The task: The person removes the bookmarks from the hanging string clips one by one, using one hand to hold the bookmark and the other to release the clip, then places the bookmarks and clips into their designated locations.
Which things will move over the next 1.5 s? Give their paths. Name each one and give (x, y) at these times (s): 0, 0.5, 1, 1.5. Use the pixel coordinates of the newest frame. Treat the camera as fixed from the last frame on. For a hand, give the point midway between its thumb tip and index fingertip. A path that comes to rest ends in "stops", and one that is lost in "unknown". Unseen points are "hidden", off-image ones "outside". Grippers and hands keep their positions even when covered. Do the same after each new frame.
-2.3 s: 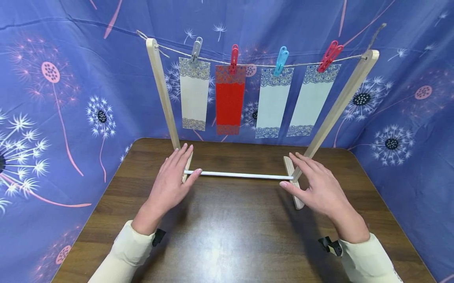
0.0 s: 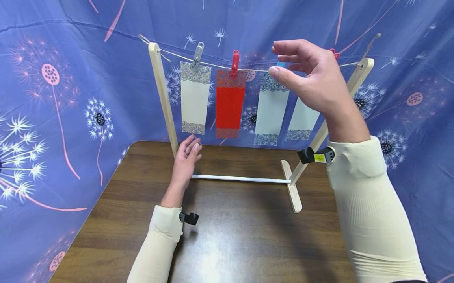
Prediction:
right hand: (279, 57) (267, 42) (245, 31) (224, 28)

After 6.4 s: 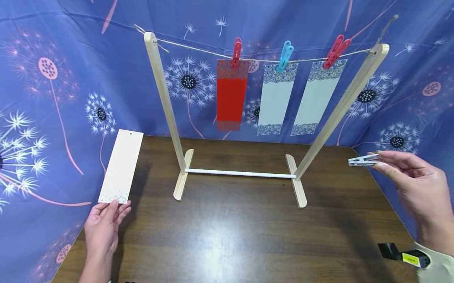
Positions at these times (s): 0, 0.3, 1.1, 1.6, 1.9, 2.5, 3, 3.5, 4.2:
cream bookmark with patterned ends: (121, 167) (122, 173) (126, 189) (128, 193) (127, 195) (128, 197) (128, 199) stops
grey clothespin: (364, 160) (363, 172) (356, 191) (348, 201) (344, 207) (343, 209) stops
left hand: (115, 202) (115, 207) (115, 219) (116, 223) (115, 224) (109, 225) (109, 229) (108, 229) (109, 220)
right hand: (386, 159) (384, 171) (376, 193) (365, 204) (361, 208) (358, 211) (358, 211) (360, 210) (376, 200)

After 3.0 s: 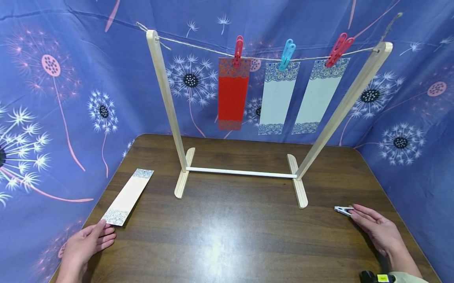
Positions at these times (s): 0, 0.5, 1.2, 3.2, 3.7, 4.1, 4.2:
left hand: (110, 226) (109, 226) (110, 217) (183, 144) (203, 132) (212, 123) unknown
right hand: (359, 212) (362, 211) (378, 201) unknown

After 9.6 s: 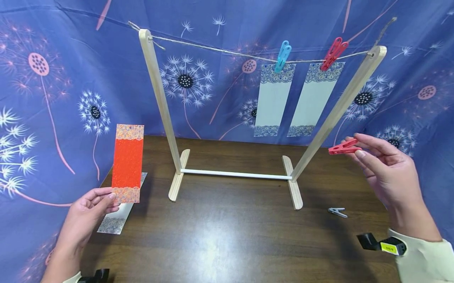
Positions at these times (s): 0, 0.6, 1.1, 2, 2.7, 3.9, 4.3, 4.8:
red bookmark with gold ends: (128, 164) (128, 180) (131, 192) (128, 206) stops
red clothespin: (344, 147) (347, 182) (348, 202) (343, 224) (341, 228) stops
left hand: (116, 196) (114, 208) (115, 219) (108, 228) (110, 234) (112, 209) (121, 187) (132, 167)
right hand: (365, 144) (365, 181) (367, 203) (360, 225) (357, 228) (378, 199) (391, 166) (402, 121)

